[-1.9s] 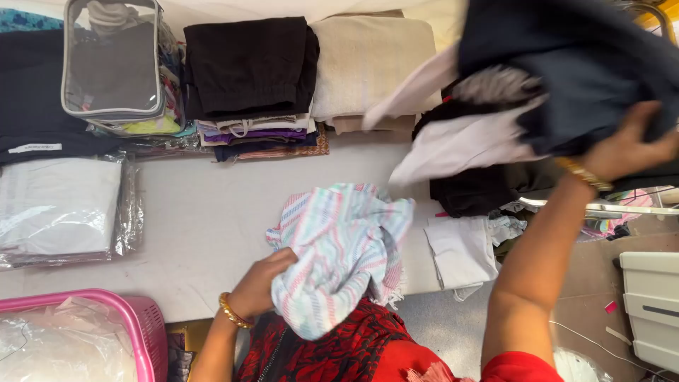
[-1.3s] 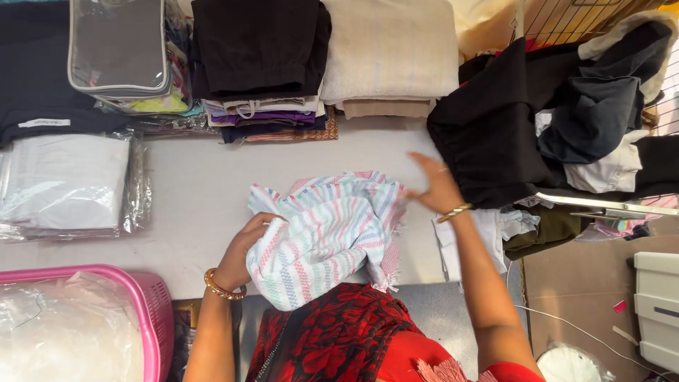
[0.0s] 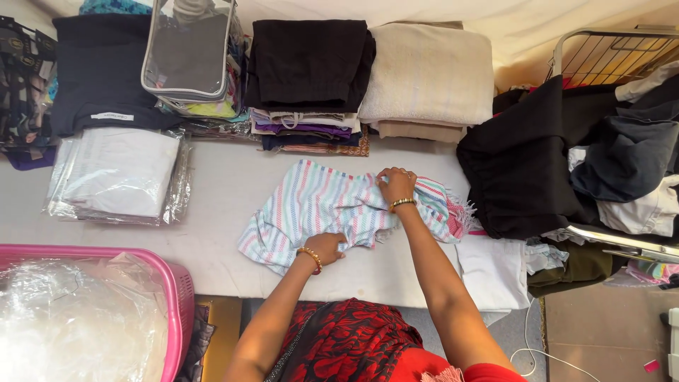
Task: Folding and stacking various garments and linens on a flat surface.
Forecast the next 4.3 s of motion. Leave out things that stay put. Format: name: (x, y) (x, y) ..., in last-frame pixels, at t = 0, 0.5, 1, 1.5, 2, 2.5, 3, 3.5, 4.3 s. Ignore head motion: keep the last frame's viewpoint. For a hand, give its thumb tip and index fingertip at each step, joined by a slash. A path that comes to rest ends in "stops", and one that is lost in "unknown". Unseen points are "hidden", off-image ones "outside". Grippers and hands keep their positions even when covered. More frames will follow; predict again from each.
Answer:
striped fringed towel: (339, 207) (353, 218) (370, 214) (341, 219) (349, 224) (359, 225) (344, 226) (336, 235) (344, 235)
left hand: (342, 257)/(343, 242) (333, 217)/(336, 213) (234, 164)/(231, 164) (363, 264)/(372, 254) (329, 261)/(331, 240) (332, 193)/(335, 183) (275, 220)/(277, 197) outside (294, 247)/(310, 238)
right hand: (375, 183)/(380, 175) (447, 200)/(455, 203) (594, 190)/(595, 203) (374, 235)/(355, 202) (371, 231)/(373, 218) (364, 253)/(360, 241) (361, 252)/(357, 240) (359, 255)/(353, 244) (378, 234)/(381, 226)

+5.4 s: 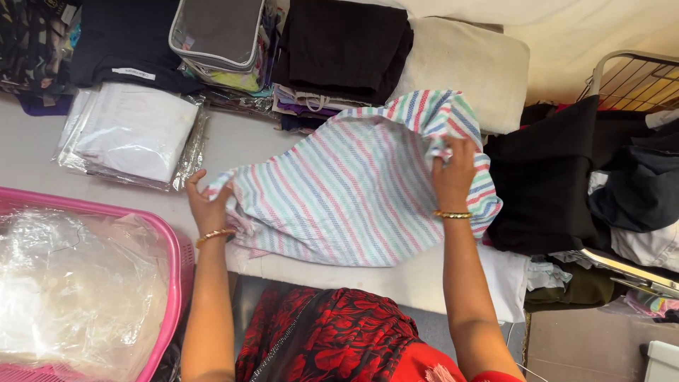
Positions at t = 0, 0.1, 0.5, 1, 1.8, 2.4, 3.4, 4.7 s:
striped fringed towel: (355, 191) (362, 191) (373, 204) (378, 199) (353, 204) (358, 200) stops
left hand: (231, 188)/(205, 171) (281, 208)/(252, 174) (341, 216)/(347, 209) (297, 166)/(291, 159) (304, 231)/(301, 205) (340, 235)/(346, 224) (345, 235)/(352, 228) (353, 214)/(347, 208)
right hand: (439, 153)/(445, 139) (390, 185)/(393, 173) (369, 227)/(366, 215) (509, 205)/(514, 196) (378, 219)/(376, 211) (362, 236)/(371, 233) (355, 244)/(354, 234) (328, 276)/(329, 265)

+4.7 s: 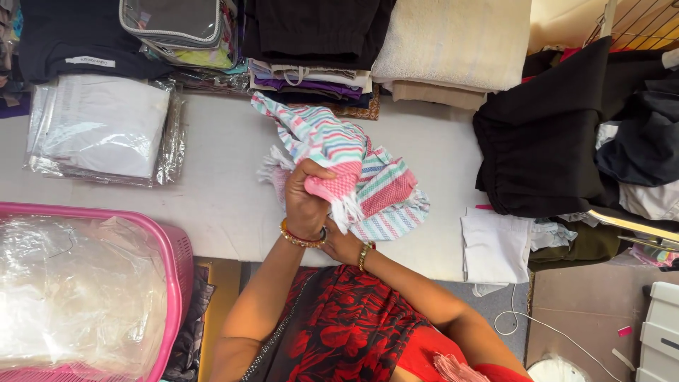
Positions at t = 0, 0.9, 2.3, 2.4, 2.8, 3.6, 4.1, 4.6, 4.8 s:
striped fringed towel: (345, 164) (364, 159) (325, 182) (325, 182) (321, 185) (336, 184) (313, 156) (340, 169) (346, 184)
left hand: (333, 185)/(326, 180) (333, 223)/(326, 221) (291, 148)/(288, 133) (245, 165)/(241, 155) (220, 211)/(222, 212) (273, 215)/(265, 191) (128, 176)/(137, 174) (184, 192)/(217, 182) (253, 220)/(264, 217)
right hand: (320, 246)/(320, 236) (344, 190)/(355, 169) (430, 194)/(440, 188) (427, 199)/(437, 191) (432, 190)/(440, 186) (429, 188)/(437, 184) (532, 150)/(526, 144) (491, 171)/(490, 166) (449, 204)/(453, 210)

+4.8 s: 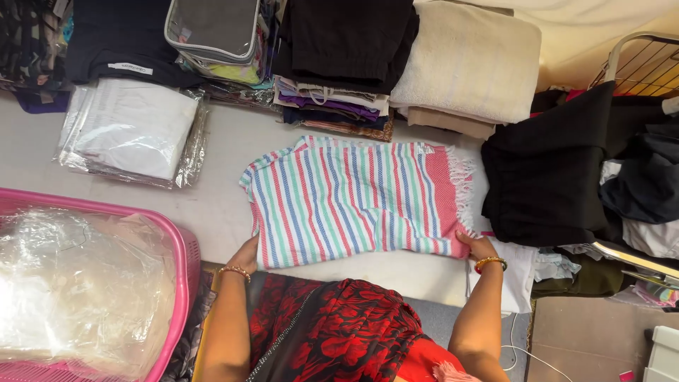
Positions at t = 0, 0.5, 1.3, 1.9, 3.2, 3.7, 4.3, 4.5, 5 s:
striped fringed towel: (359, 202) (358, 185) (364, 160) (437, 219) (441, 212) (390, 173) (363, 198) (362, 164) (358, 156)
left hand: (266, 230)/(275, 228) (187, 190)/(198, 188) (182, 162)/(171, 146) (267, 204)/(268, 200) (291, 215)/(306, 213) (147, 137)/(172, 150) (93, 125)/(118, 134) (160, 80)/(176, 91) (185, 188)/(188, 181)
right hand: (458, 230)/(461, 236) (515, 213)/(511, 207) (568, 194)/(586, 178) (610, 209)/(623, 204) (631, 212)/(615, 211) (660, 195)/(646, 199) (629, 202)/(621, 193) (576, 145)/(576, 137) (520, 239)/(524, 225)

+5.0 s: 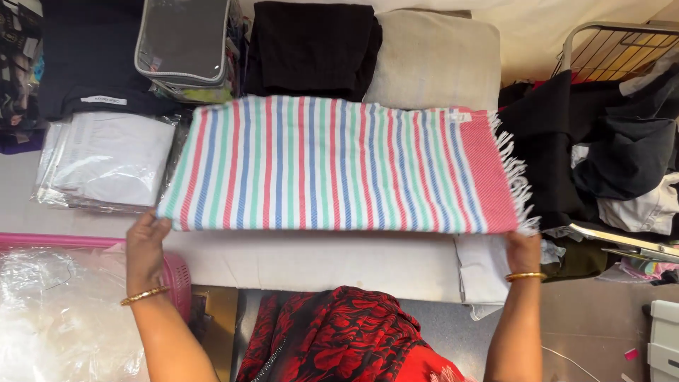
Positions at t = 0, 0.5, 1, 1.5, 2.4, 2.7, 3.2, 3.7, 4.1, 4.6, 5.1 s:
striped fringed towel: (342, 168) (339, 214) (339, 214) (343, 213) (343, 218) (345, 222) (348, 198) (352, 189) (353, 187) (345, 189) (345, 189)
left hand: (171, 217)/(174, 210) (239, 235)/(224, 248) (220, 236)/(221, 237) (203, 240)/(207, 235) (210, 255)/(214, 257) (226, 262)/(220, 268) (224, 157)/(218, 155) (237, 182)/(232, 175) (241, 186)/(229, 186) (320, 177)/(312, 158) (251, 156)/(235, 143)
right hand: (510, 233)/(512, 219) (449, 247)/(458, 264) (451, 256)/(465, 264) (484, 272)/(480, 269) (491, 270)/(490, 266) (470, 283)/(471, 288) (483, 180)/(484, 181) (464, 182)/(477, 170) (459, 184)/(475, 174) (368, 191)/(374, 171) (422, 166)/(437, 154)

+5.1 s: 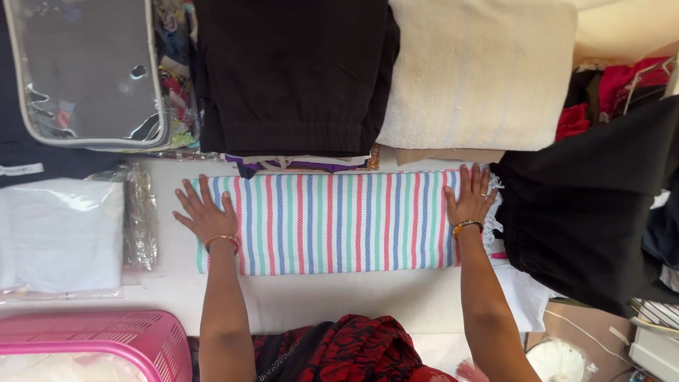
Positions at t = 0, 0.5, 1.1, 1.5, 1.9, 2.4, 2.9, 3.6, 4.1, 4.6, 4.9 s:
striped fringed towel: (345, 223) (345, 223) (345, 223) (343, 220) (314, 237) (294, 228) (298, 224) (309, 236) (348, 232) (351, 237) (349, 238)
left hand: (223, 193)/(199, 175) (269, 201)/(248, 181) (197, 263)/(175, 256) (336, 270)/(331, 244) (315, 238)/(331, 223) (312, 245)/(292, 223) (314, 248)/(292, 225) (247, 264)/(238, 234) (378, 258)/(373, 229) (364, 259)/(361, 231) (358, 262)/(350, 233)
right hand: (444, 186)/(463, 166) (403, 196)/(421, 169) (476, 242)/(507, 233) (463, 247)/(474, 243) (365, 267)/(373, 245) (344, 279)/(352, 245) (319, 268)/(321, 230) (333, 276)/(335, 247) (384, 232)/(385, 220) (386, 251)/(395, 240) (345, 234)/(350, 207)

